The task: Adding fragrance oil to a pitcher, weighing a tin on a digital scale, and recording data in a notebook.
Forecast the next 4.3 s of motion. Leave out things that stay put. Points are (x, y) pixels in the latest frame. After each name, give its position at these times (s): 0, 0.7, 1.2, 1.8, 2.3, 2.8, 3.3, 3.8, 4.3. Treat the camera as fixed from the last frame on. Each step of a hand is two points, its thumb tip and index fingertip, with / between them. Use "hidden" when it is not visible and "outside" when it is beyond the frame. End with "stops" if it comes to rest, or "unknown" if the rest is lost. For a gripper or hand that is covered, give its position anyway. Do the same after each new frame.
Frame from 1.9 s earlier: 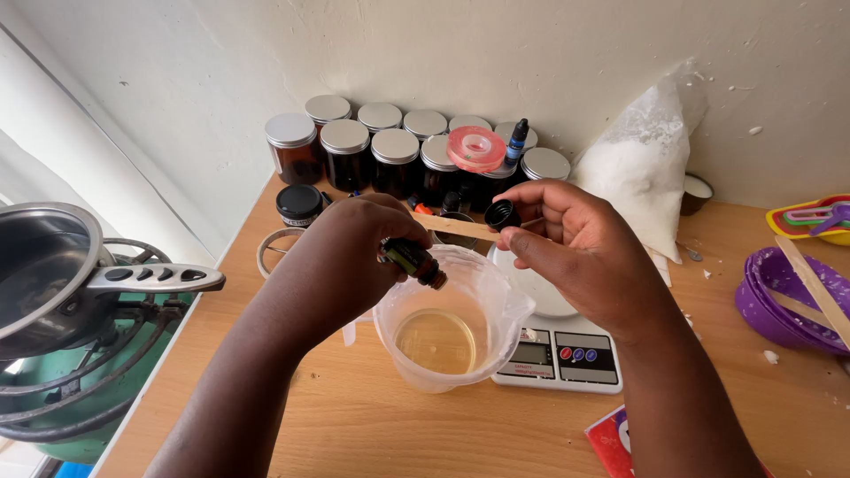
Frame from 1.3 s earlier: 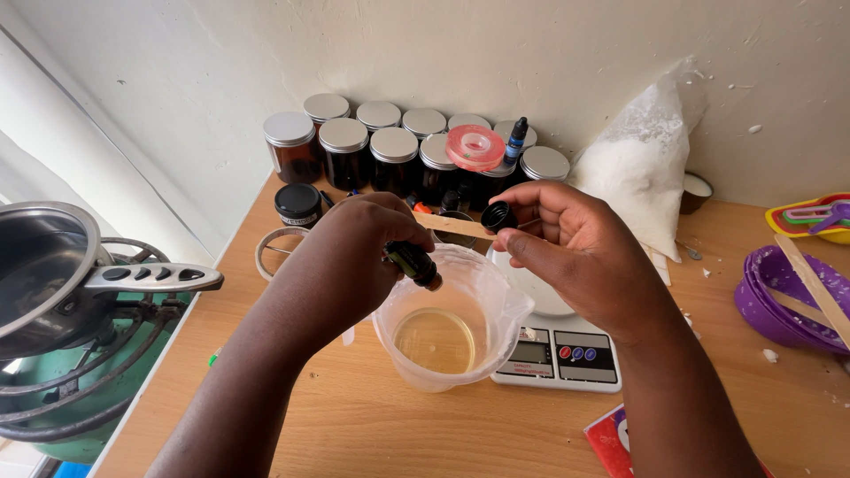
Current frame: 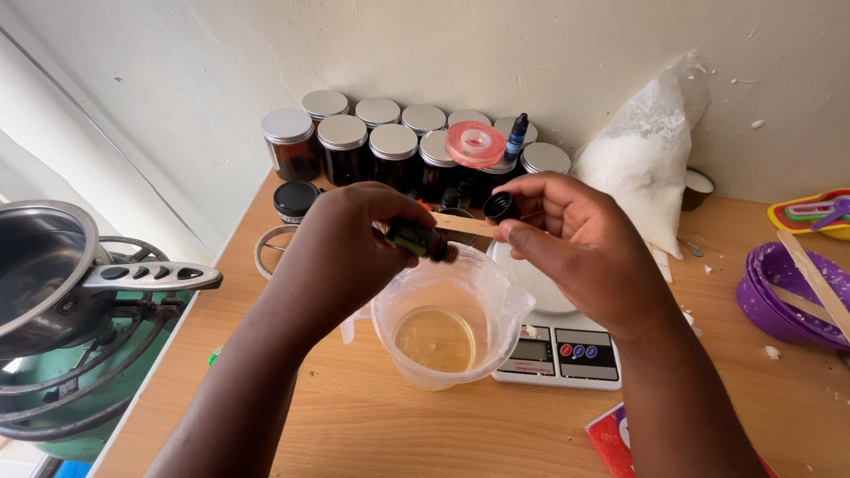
dark fragrance oil bottle with green label: (418, 240) (431, 239) (431, 238) (441, 242) (443, 243) (452, 232) (304, 155) (321, 197) (329, 210)
small black bottle cap: (499, 207) (476, 230) (473, 232) (485, 236) (487, 236) (486, 230) (302, 131) hidden hidden
left hand: (406, 254)/(433, 233) (444, 264)/(444, 245) (442, 259)/(438, 262) (454, 264)/(446, 265) (456, 265)/(458, 259) (454, 254)/(470, 211) (338, 166)/(306, 162) (338, 210)/(321, 201) (323, 224)/(322, 219)
right hand: (504, 228)/(497, 195) (484, 246)/(459, 206) (482, 245)/(469, 214) (492, 240)/(486, 230) (492, 245)/(486, 232) (495, 204)/(522, 276) (517, 210)/(512, 209) (497, 237)/(489, 210) (495, 238)/(488, 222)

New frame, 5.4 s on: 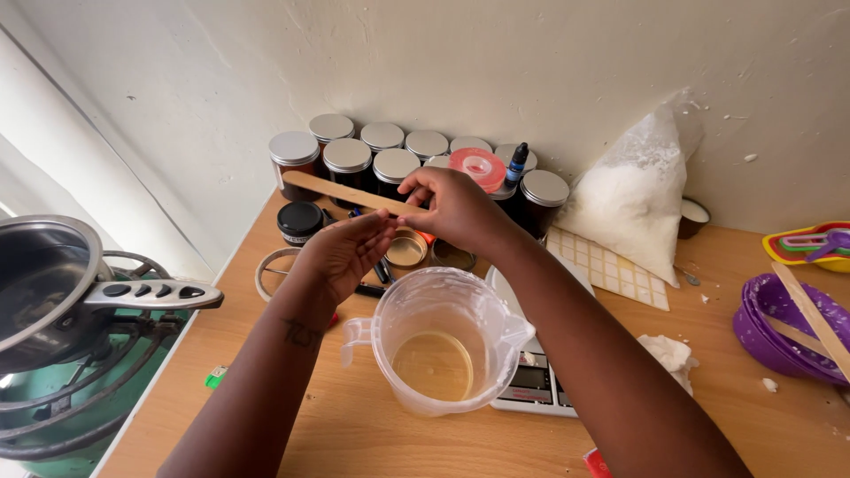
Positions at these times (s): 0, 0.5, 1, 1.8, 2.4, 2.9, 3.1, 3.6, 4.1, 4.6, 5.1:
wooden stirring stick: (356, 195) (337, 201) (369, 174) (464, 158) stops
left hand: (388, 210)/(389, 215) (360, 208)/(357, 214) (366, 212)/(355, 209) (367, 217)/(365, 213) (385, 223)/(375, 222) (381, 228)/(384, 225) (385, 246)/(390, 253) (334, 279)/(369, 298) (336, 301)/(378, 319) (341, 302)/(380, 323) (341, 315)/(357, 355)
right hand: (401, 223)/(399, 198) (414, 215)/(409, 209) (439, 200)/(437, 194) (523, 177)/(515, 185) (486, 222)/(494, 226) (548, 349)/(547, 349) (565, 373)/(566, 373) (572, 380)/(581, 394) (589, 387)/(563, 384) (572, 392)/(567, 393) (575, 388)/(575, 393)

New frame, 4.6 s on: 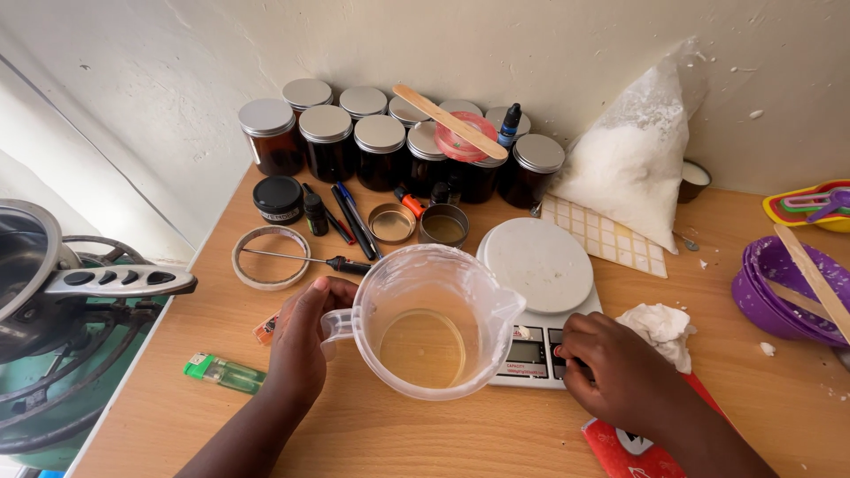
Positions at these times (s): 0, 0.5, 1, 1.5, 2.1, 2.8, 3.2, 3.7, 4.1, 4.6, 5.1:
clear plastic pitcher: (429, 320) (429, 322) (415, 323) (410, 322) stops
small round labelled metal tin: (442, 226) (442, 226) (442, 226) (440, 224) (493, 211) (547, 248) stops
left hand: (322, 282)/(366, 301) (321, 296)/(342, 336) (310, 285)/(320, 334) (299, 280)/(315, 330) (298, 281)/(315, 326) (301, 286)/(320, 327) stops
right hand: (569, 364)/(563, 364) (571, 360)/(572, 365) (531, 255)/(521, 259) (423, 246)/(448, 191) (474, 230)/(505, 161) (529, 266)/(559, 209) (600, 270)/(590, 269) (604, 352)/(581, 353) stops

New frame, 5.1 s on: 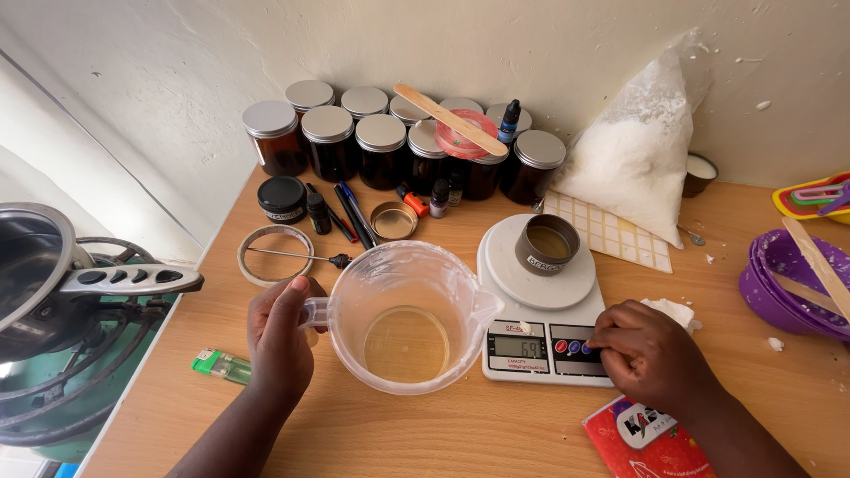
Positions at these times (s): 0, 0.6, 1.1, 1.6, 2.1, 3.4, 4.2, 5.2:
clear plastic pitcher: (408, 316) (406, 317) (408, 320) (407, 320) (408, 320) (409, 319) (419, 313) (463, 230)
left hand: (304, 282)/(317, 324) (302, 282)/(318, 324) (303, 289)/(323, 325) (323, 291)/(321, 335) (323, 291)/(319, 336) (323, 293)/(321, 336) (345, 270)/(333, 315) (477, 137)/(444, 162)
right hand: (611, 342)/(589, 346) (608, 359)/(614, 373) (607, 349)/(593, 336) (591, 326)/(579, 321) (600, 258)/(611, 269) (609, 264)/(616, 267) (606, 262)/(575, 255) (525, 186)/(513, 162)

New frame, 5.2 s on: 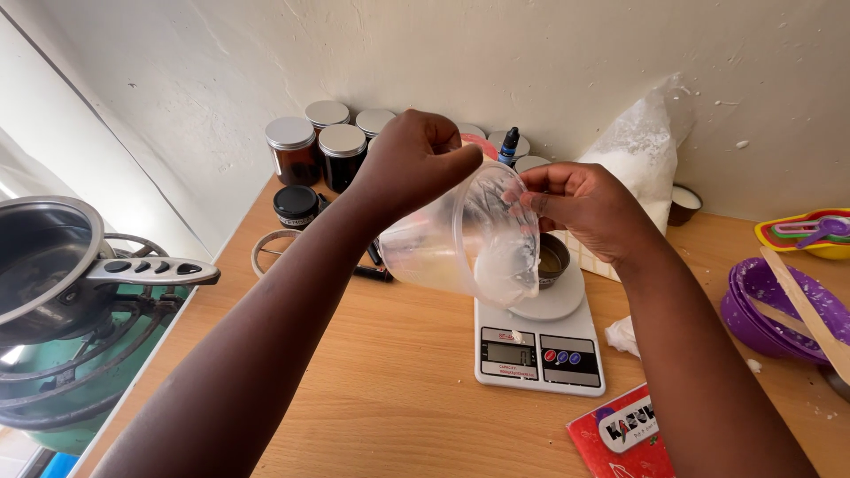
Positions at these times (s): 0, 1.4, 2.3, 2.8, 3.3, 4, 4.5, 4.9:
clear plastic pitcher: (462, 236) (497, 171) (508, 169) (511, 167) (516, 165) (521, 161) (523, 159) (527, 157)
left hand: (477, 154)/(448, 175) (525, 212)/(516, 193) (537, 220)/(530, 201) (538, 221)/(531, 203) (541, 223)/(537, 207) stops
right hand: (519, 200)/(509, 179) (559, 179)/(557, 162) (569, 176)/(568, 163) (571, 175)/(572, 162) (578, 174)/(579, 162) (581, 172)/(584, 160) (584, 172)/(587, 160) (588, 173)/(590, 160)

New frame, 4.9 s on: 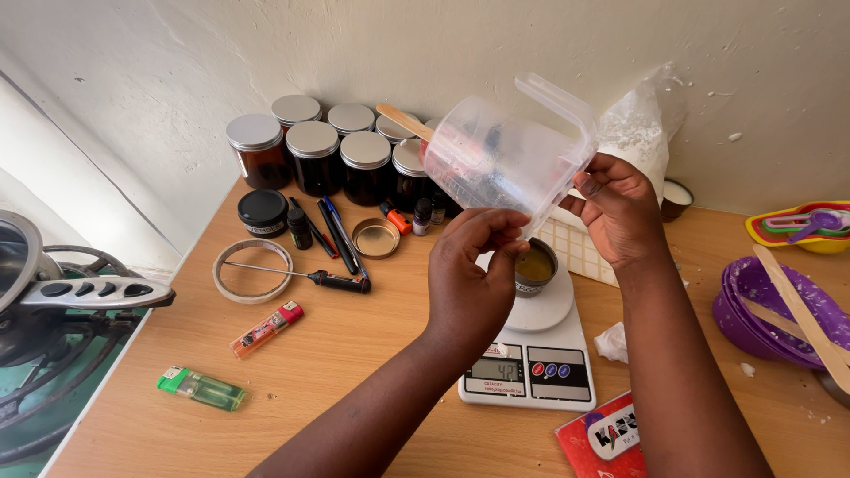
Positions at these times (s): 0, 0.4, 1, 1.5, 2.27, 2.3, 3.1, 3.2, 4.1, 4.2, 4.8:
clear plastic pitcher: (510, 159) (517, 155) (534, 152) (545, 153) (562, 158) (562, 158) (568, 157) stops
left hand: (524, 235)/(527, 220) (525, 236)/(528, 222) (527, 235)/(531, 221) (530, 240)/(536, 232) (542, 247)/(551, 243) (542, 247)/(552, 243) (544, 246)/(556, 245) (544, 245)/(554, 246) (544, 248)/(555, 249) (544, 248)/(554, 251) (540, 249)/(550, 256)
right hand: (576, 175)/(578, 161) (586, 177)/(588, 162) (606, 182)/(610, 165) (621, 186)/(627, 173) (626, 192)/(634, 160) (627, 194)/(634, 160) (629, 196)/(635, 155) (629, 198)/(636, 157) (633, 199)/(640, 155) stops

